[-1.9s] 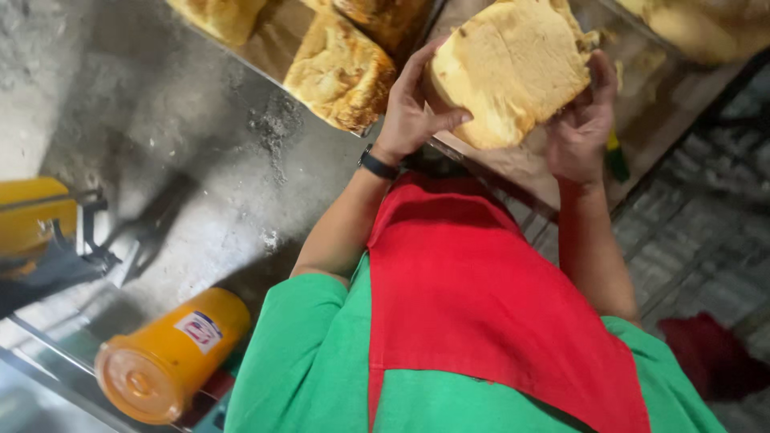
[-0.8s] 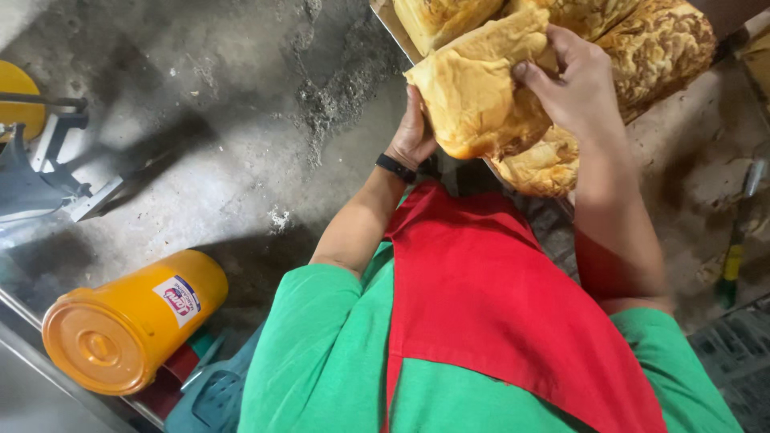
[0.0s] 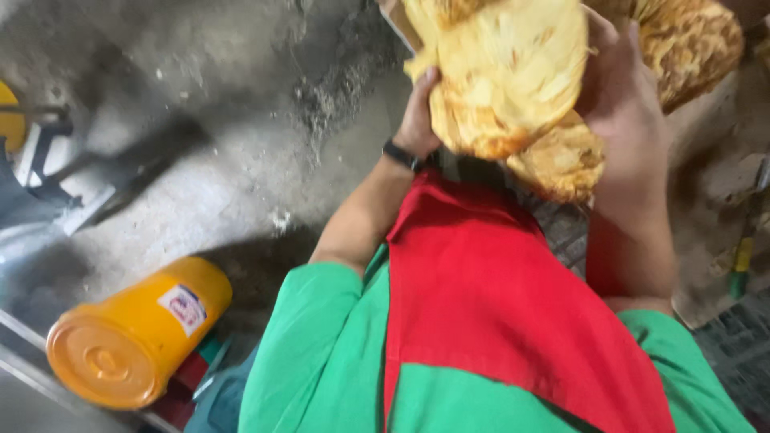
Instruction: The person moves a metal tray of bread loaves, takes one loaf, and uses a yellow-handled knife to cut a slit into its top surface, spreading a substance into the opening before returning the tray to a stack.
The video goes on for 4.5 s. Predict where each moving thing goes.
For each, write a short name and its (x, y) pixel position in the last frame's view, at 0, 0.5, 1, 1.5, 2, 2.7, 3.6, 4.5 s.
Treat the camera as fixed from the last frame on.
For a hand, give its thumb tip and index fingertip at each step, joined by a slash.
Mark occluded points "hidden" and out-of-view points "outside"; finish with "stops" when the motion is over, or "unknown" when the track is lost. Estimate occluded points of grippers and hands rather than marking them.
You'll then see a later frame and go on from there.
pale golden bread loaf: (508, 72) (509, 63) (507, 48) (505, 94) stops
golden bread loaf with marbled crust: (431, 12) (431, 12) (431, 12) (431, 12) (444, 5) (395, 70) (743, 248) outside
left hand: (438, 73)/(468, 52) (482, 75)/(462, 59) (502, 87)/(449, 56) (432, 67)/(408, 55) (398, 36)/(412, 33) (347, 86)/(377, 62) (652, 188)/(668, 198) (711, 280)/outside
right hand: (620, 32)/outside (562, 35)/(551, 24) (540, 52)/(554, 12) (528, 18)/outside (482, 25)/outside (427, 79)/(434, 49) (747, 280)/(756, 262) (713, 312)/(730, 312)

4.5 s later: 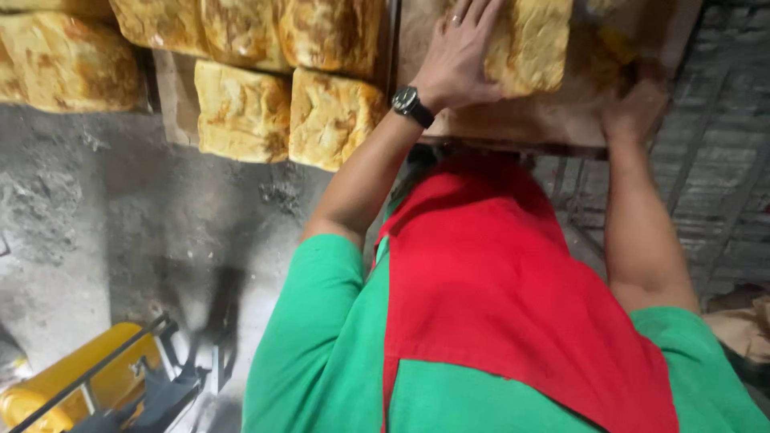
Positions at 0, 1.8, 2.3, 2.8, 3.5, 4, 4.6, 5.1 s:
golden bread loaf with marbled crust: (529, 43) (432, 49) (382, 58) (348, 74) (334, 73) (331, 71) (340, 66) (355, 64)
yellow-handled knife: (614, 43) (516, 40) outside (454, 36) (477, 42) (501, 43) outside outside
left hand: (494, 88)/outside (389, 19)/outside (362, 35)/(362, 34) (413, 74)/(376, 35) (411, 73)/(368, 26) (410, 72)/(367, 25) (415, 91)/(367, 34) (418, 88)/(362, 27)
right hand: (612, 88)/(631, 73) (502, 83)/(510, 59) (477, 62)/(472, 47) (476, 72)/(480, 45) (500, 68)/(503, 40) (524, 69)/(529, 45) outside (496, 10)/outside

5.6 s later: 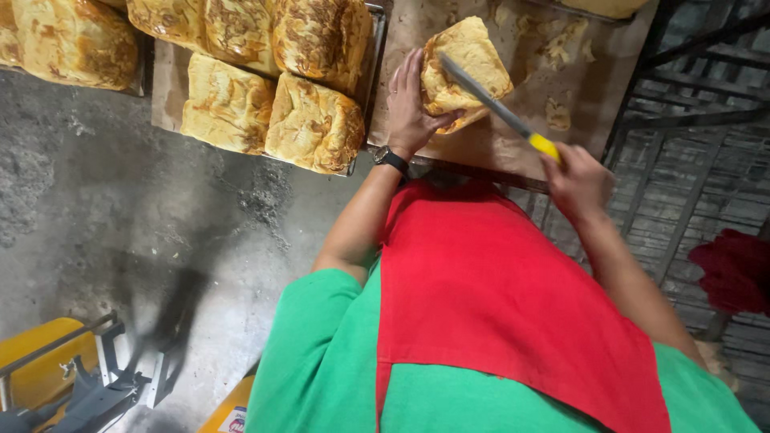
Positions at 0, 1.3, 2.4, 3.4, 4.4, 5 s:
golden bread loaf with marbled crust: (464, 75) (468, 70) (469, 69) (472, 73) (468, 83) (436, 96)
yellow-handled knife: (525, 132) (512, 88) (524, 42) (557, 11) (535, 52) (496, 60)
left hand: (460, 115)/(416, 49) (464, 112)/(424, 52) (467, 115)/(424, 56) (466, 120)/(426, 59) (454, 134)/(414, 68) (390, 111)/(415, 133)
right hand: (541, 155)/(553, 146) (530, 120)/(542, 113) (498, 69)/(512, 61) (542, 32)/(545, 33) (517, 89)/(516, 83) (504, 68)/(487, 76)

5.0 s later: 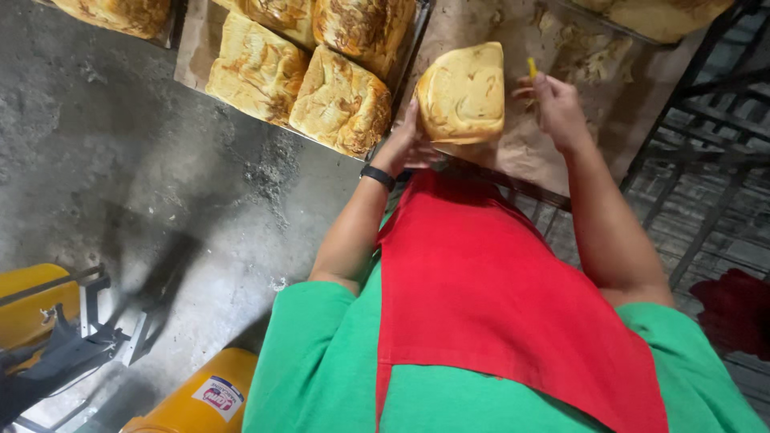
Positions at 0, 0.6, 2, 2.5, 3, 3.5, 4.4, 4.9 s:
golden bread loaf with marbled crust: (462, 94) (468, 87) (473, 92) (486, 79) (484, 80) (488, 83) stops
yellow-handled knife: (532, 65) (520, 89) (552, 92) (498, 114) (517, 117) (514, 113) (530, 104) (541, 100)
left hand: (415, 101)/(434, 128) (443, 82)/(432, 57) (457, 136)/(442, 62) (489, 127)/(431, 67) (487, 127)/(438, 66) (488, 130)/(441, 68) (486, 132)/(443, 67) (485, 135)/(442, 71)
right hand: (539, 73)/(519, 80) (543, 120)/(554, 112) (560, 121)/(559, 132) (512, 141)/(521, 133) (539, 155)/(551, 149) (532, 143)/(544, 134) (547, 141)/(560, 136) (550, 135)/(559, 130)

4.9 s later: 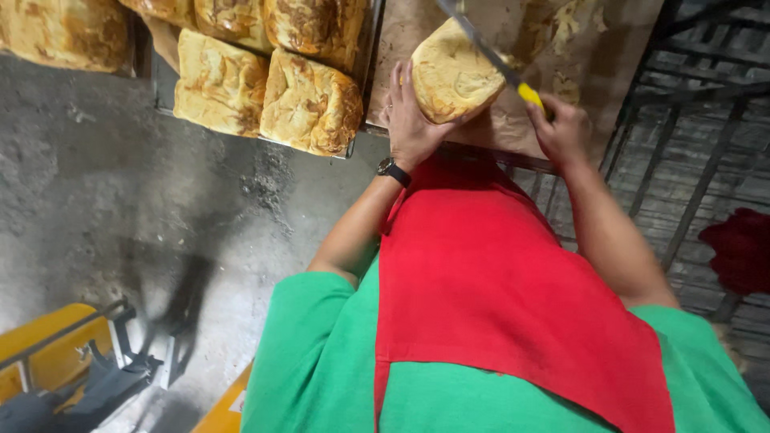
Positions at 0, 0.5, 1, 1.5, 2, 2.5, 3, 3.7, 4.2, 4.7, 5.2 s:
golden bread loaf with marbled crust: (456, 70) (455, 77) (458, 77) (467, 91) (444, 88) (480, 109) (452, 89) (261, 96) (204, 54) (160, 31) (84, 16)
brown paper tray liner: (164, 41) (164, 41) (164, 41) (164, 41) (164, 41) (164, 41) (164, 41) (164, 41) (164, 41) (93, 46) (81, 80)
left hand: (462, 122)/(405, 64) (459, 99)/(430, 48) (483, 86)/(476, 86) (475, 20)/(470, 4) (426, 87)/(411, 70) (470, 158)/(461, 111) (402, 93)/(437, 73) (258, 113)/(301, 75) (156, 51)/(128, 35) (178, 44)/(149, 38) (113, 91)/(107, 87)
right hand: (533, 109)/(543, 102) (516, 78)/(513, 73) (500, 87)/(502, 84) (502, 93)/(500, 83) (556, 60)/(569, 44) (521, 124)/(497, 116) (530, 113)/(528, 82) (358, 136)/(367, 59) (282, 51)/outside (260, 47)/outside (210, 47)/(205, 6)

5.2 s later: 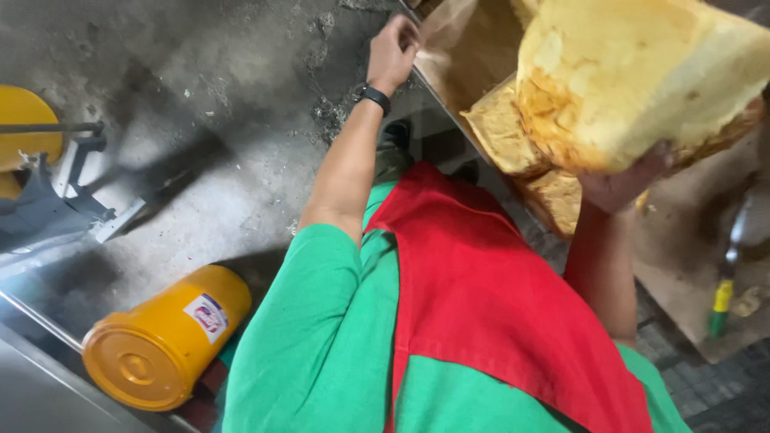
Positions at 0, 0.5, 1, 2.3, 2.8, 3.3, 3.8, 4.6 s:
golden bread loaf with marbled crust: (632, 82) (474, 42) (469, 36) (465, 63) (435, 54) stops
golden bread loaf with browned top: (556, 30) (556, 30) (556, 30) (556, 30) (556, 30) outside (659, 101) (688, 259)
brown paper tray liner: (463, 54) outside stops
left hand: (414, 39)/(411, 29) (412, 29)/(428, 33) (417, 42)/(436, 46) (421, 69)/(433, 54) (470, 18)/outside outside (617, 131)/(704, 52) (659, 254)/(686, 224)
right hand: (618, 139)/(655, 107) (476, 87)/(527, 2) (472, 107)/(509, 21) (465, 119)/(497, 92) (515, 60)/(581, 49) outside (637, 155)/(686, 146) (642, 292)/(663, 288)

